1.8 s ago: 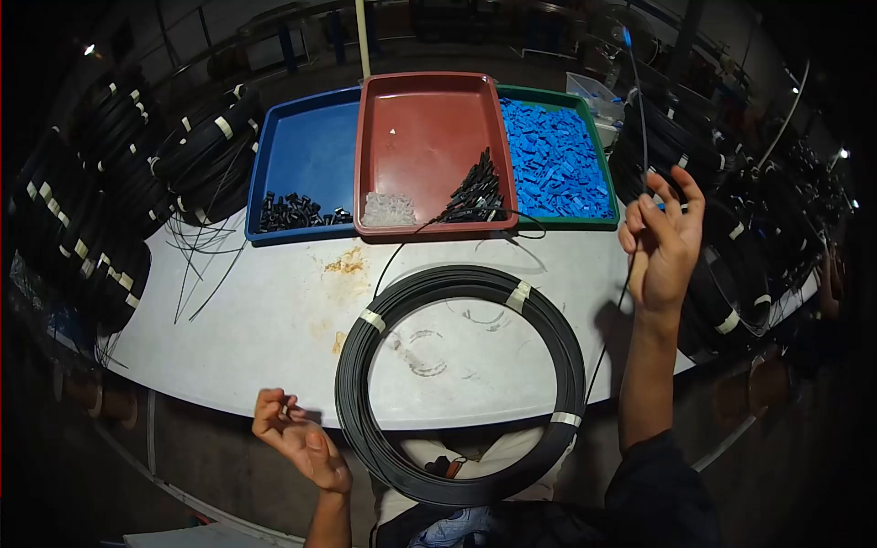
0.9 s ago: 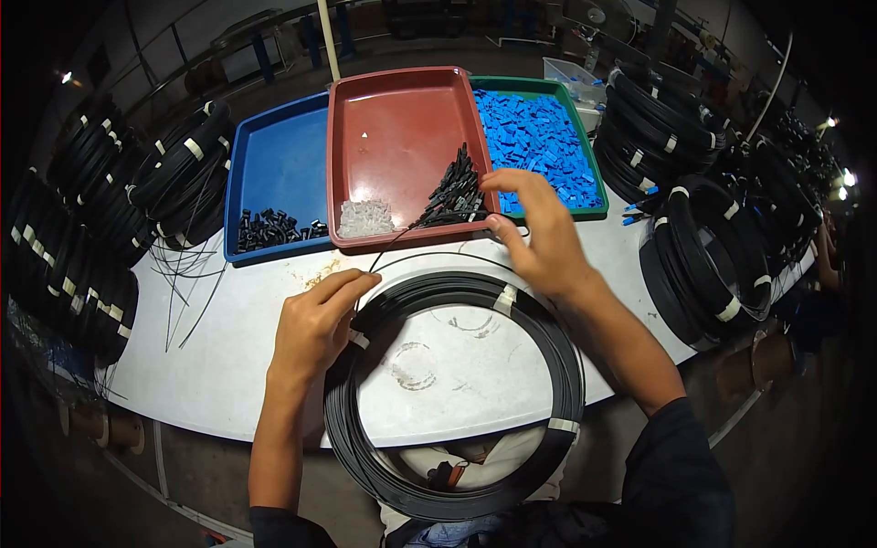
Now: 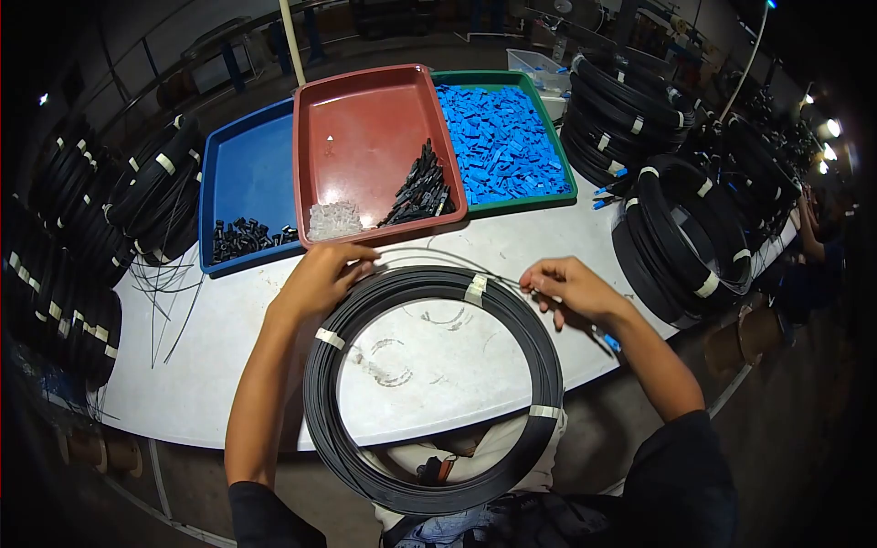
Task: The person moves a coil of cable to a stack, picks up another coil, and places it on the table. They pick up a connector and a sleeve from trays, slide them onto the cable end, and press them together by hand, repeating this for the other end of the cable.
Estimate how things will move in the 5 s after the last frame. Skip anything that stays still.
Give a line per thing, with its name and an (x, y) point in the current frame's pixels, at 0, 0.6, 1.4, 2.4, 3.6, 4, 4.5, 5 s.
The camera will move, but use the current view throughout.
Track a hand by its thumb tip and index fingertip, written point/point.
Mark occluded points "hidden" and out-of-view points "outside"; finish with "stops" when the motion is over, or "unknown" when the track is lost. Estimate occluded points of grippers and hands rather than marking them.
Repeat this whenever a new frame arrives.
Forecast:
black cable coil with blue connectors: (433, 389) (440, 385) (687, 318) (731, 223) (722, 219) (718, 217) stops
left hand: (363, 262)/(371, 252) (357, 388)/(325, 321) (552, 310)/(543, 195) (673, 186)/(660, 152) (670, 175)/(655, 152) (664, 157)/(650, 143) (652, 160)/(632, 153) (409, 376)/(424, 354)
right hand: (529, 281)/(523, 288) (514, 429)/(562, 366) (724, 387)/(761, 333) (756, 258)/(766, 242) (760, 256)/(764, 237) (769, 253)/(758, 242) (772, 308)/(763, 296) (571, 328)/(575, 319)

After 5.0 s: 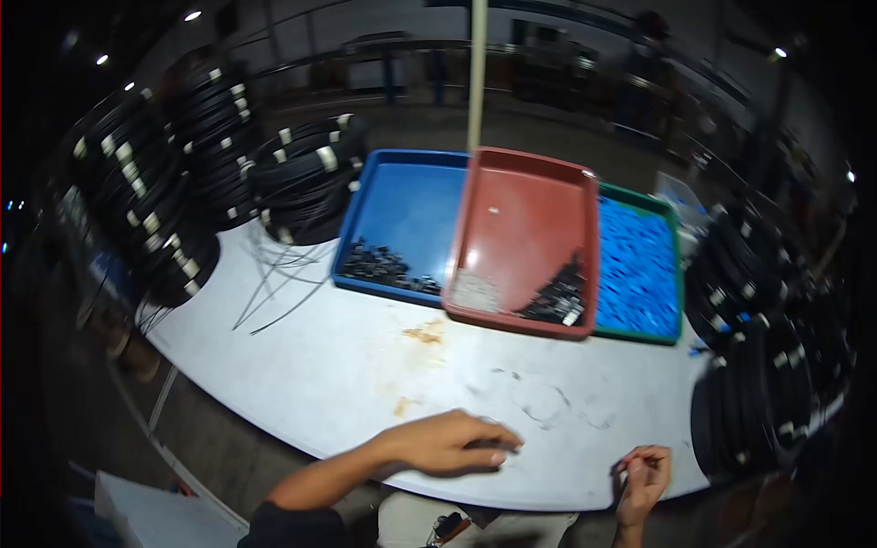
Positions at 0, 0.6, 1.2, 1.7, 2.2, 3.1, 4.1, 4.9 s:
black taped cable coil: (196, 79) (196, 79) (195, 74) (199, 77) (214, 37) (514, 406) (516, 447) (519, 445)
left hand: (503, 459)/(518, 443) (280, 229)/(290, 218) (191, 75)/(167, 107) (192, 86)/(159, 109) (168, 99)/(133, 118) (394, 429)/(357, 373) (434, 425)/(430, 365) (453, 394)/(468, 355)
right hand: (635, 460)/(641, 454) (395, 317)/(389, 293) (236, 60)/(248, 70) (219, 73)/(259, 58) (328, 16)/(324, 22) (600, 419)/(613, 372) (596, 405)/(604, 381) (543, 327)/(549, 324)

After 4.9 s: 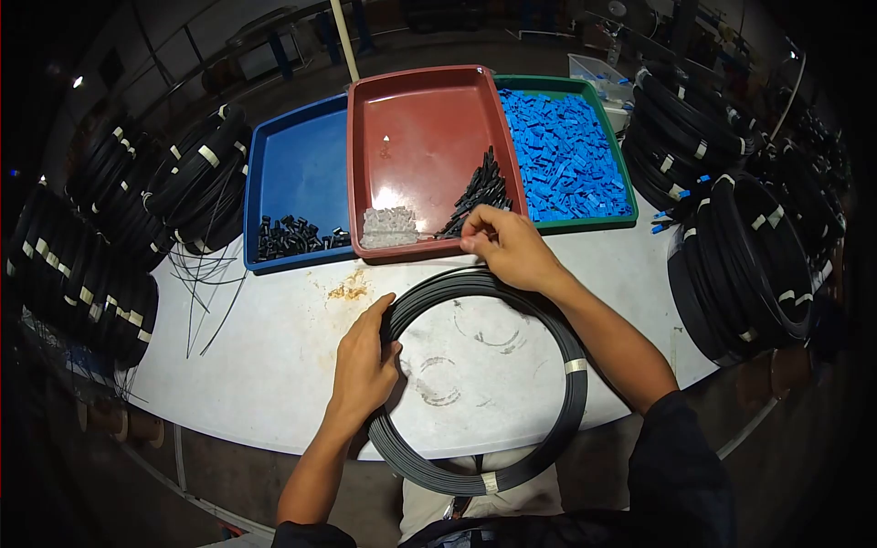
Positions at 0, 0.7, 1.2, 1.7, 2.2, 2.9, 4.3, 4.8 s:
left hand: (395, 345)/(392, 297) (441, 310)/(466, 277) (474, 329)/(484, 269) (415, 431)/(372, 376) (401, 434)/(391, 382) (287, 278)/(289, 268) (250, 221)/(261, 212) (274, 234)/(278, 224)
right hand: (465, 242)/(472, 237) (444, 229)/(447, 225) (526, 247)/(524, 244) (486, 248)/(491, 251) (481, 256)/(486, 257) (495, 270)/(495, 268) stops

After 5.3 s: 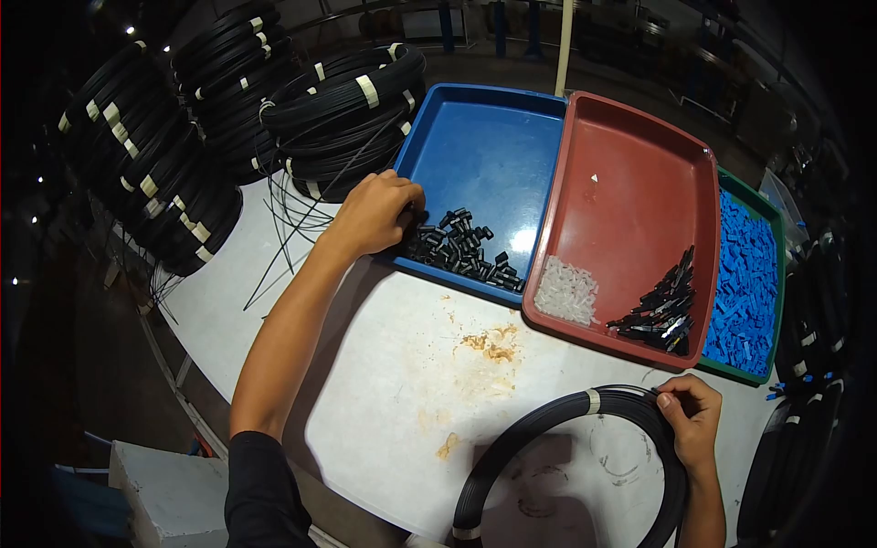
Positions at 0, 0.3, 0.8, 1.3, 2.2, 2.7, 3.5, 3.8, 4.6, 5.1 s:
black taped cable coil: (570, 493) (569, 495) (572, 494) (583, 502) (611, 515) (612, 515) (606, 513) (609, 514) (613, 514) (605, 512)
small black sleeve cap: hidden (437, 233) (436, 227) (633, 331) (646, 400) (651, 409) (653, 425) (657, 429) hidden hidden
left hand: (408, 222)/(416, 212) (433, 238)/(443, 229) (434, 229)/(437, 218) (625, 339)/(631, 318) (638, 408)/(642, 393) (643, 416)/(648, 403) (640, 431)/(648, 414) (646, 436)/(665, 406) (639, 437)/(644, 427) (631, 319)/(638, 311)
right hand: (659, 397)/(660, 395) (660, 396)/(661, 394) (660, 397)/(661, 394) (670, 393)/(671, 392) (681, 416)/(682, 410) (678, 422)/(681, 419) (664, 428)/(669, 425) (658, 433)/(668, 421) (651, 442)/(658, 434) (648, 442)/(650, 437)

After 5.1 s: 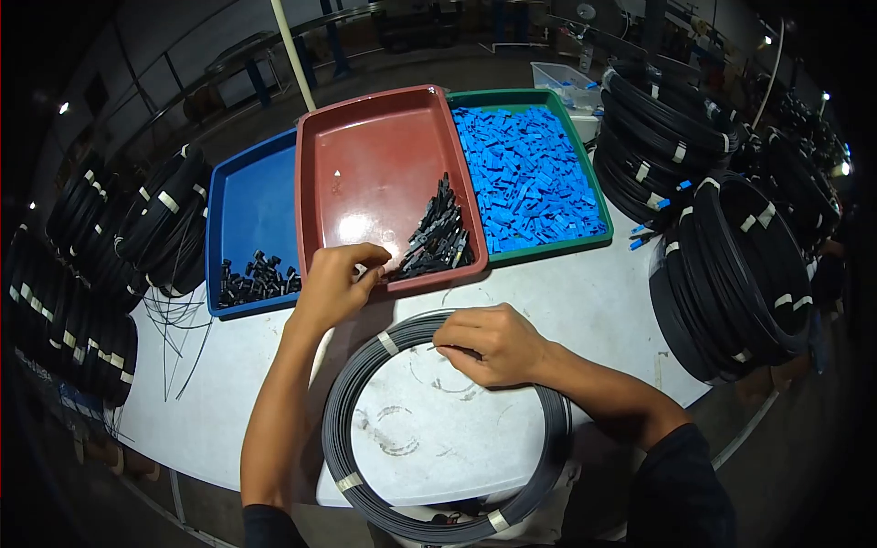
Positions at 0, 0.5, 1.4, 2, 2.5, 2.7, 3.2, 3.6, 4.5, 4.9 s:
black taped cable coil: (447, 426) (435, 405) (443, 421) (443, 432) (440, 428) stops
black connector body: hidden (398, 260) (397, 271) (398, 324) (415, 327) (411, 335) (406, 332) (401, 334) (410, 341) (412, 340)
left hand: (377, 263)/(384, 253) (385, 268)/(393, 258) (400, 285)/(394, 273) (406, 322)/(401, 305) (417, 339)/(414, 309) (418, 341)/(419, 313) (412, 340)/(415, 310) (409, 341)/(401, 316) (412, 350)/(410, 336) (411, 349)/(412, 335)
right hand: (449, 349)/(444, 345) (451, 346)/(446, 339) (448, 344)/(445, 341) (443, 345)/(439, 336) (446, 338)/(439, 329) (445, 344)/(437, 335) (446, 347)/(439, 340) (450, 335)/(443, 327) (446, 345)/(440, 336) (443, 345)/(441, 337)

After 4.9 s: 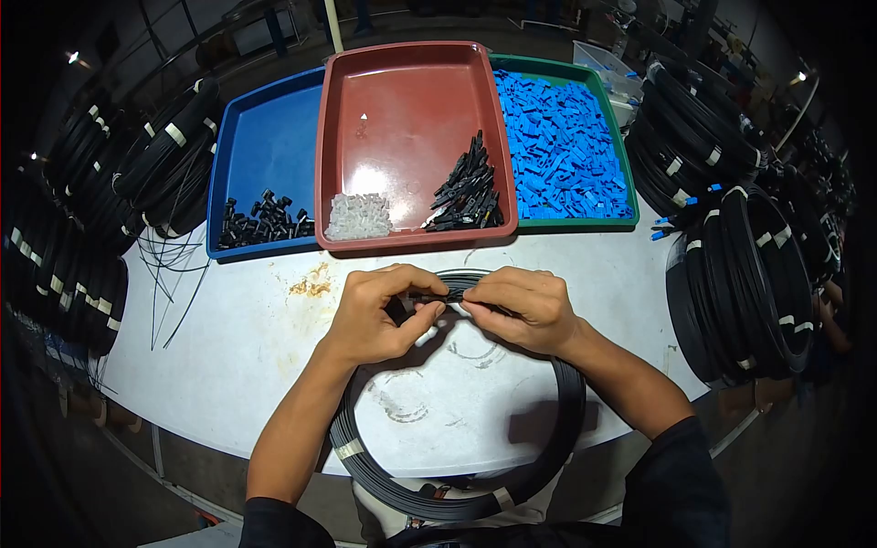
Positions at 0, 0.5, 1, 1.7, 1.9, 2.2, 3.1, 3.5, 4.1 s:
black connector body: (438, 297) (440, 300) (443, 301) (445, 298) (444, 297) (443, 302) (448, 303) (463, 303) (464, 303)
left hand: (436, 308)/(440, 292) (439, 309)/(441, 295) (443, 310)/(445, 296) (440, 309)/(438, 292) (442, 309)/(439, 291) (444, 312)/(442, 294) (445, 313)/(444, 298) (444, 318)/(448, 310) (446, 324)/(448, 314)
right hand: (471, 306)/(472, 297) (470, 309)/(473, 300) (469, 308)/(473, 300) (479, 303)/(468, 279) (476, 302)/(472, 285) (475, 306)/(471, 290) stops

